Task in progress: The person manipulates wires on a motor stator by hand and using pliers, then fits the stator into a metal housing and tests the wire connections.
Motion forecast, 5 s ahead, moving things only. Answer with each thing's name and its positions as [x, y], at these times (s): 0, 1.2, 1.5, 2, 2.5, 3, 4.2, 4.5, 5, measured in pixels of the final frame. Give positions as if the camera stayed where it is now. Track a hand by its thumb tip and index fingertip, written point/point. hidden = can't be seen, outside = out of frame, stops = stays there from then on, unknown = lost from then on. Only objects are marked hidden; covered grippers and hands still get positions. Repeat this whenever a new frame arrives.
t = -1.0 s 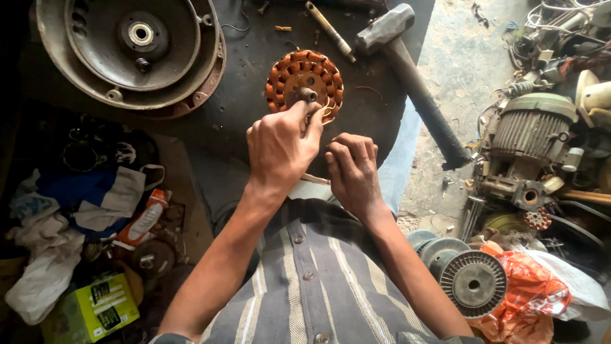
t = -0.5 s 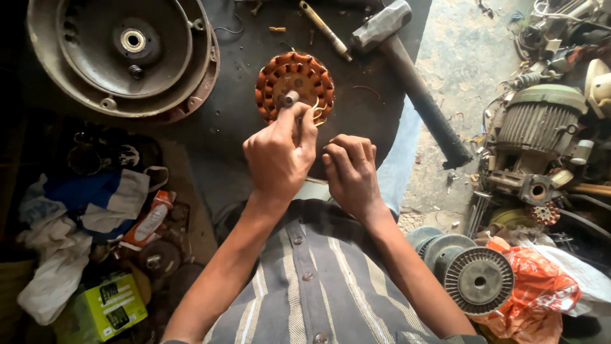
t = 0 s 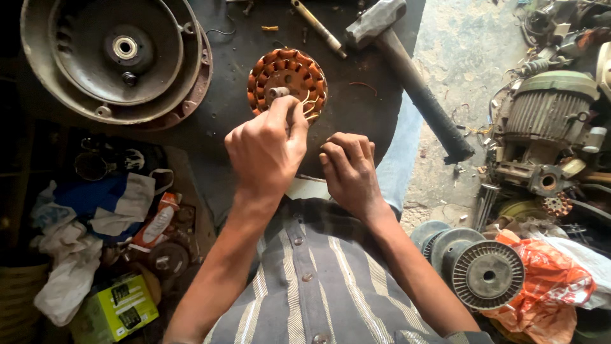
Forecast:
copper-wound motor stator: [286, 86] [292, 92] [295, 94] [297, 92] [297, 91] [292, 88] [271, 99] stops
left hand: [299, 105]/[293, 106] [289, 123]/[283, 112] [305, 114]/[296, 99] [300, 114]/[293, 107] [302, 114]/[295, 110] [293, 126]/[292, 118] [338, 207]/[344, 190] [357, 228]/[371, 184] [213, 198]/[209, 178]
right hand: [325, 155]/[325, 147] [314, 102]/[308, 92] [314, 107]/[312, 92] [316, 107]/[313, 92] [319, 119]/[315, 108] [316, 136]/[316, 123] [332, 153]/[345, 148] [333, 153]/[282, 163] [237, 159]/[236, 123]

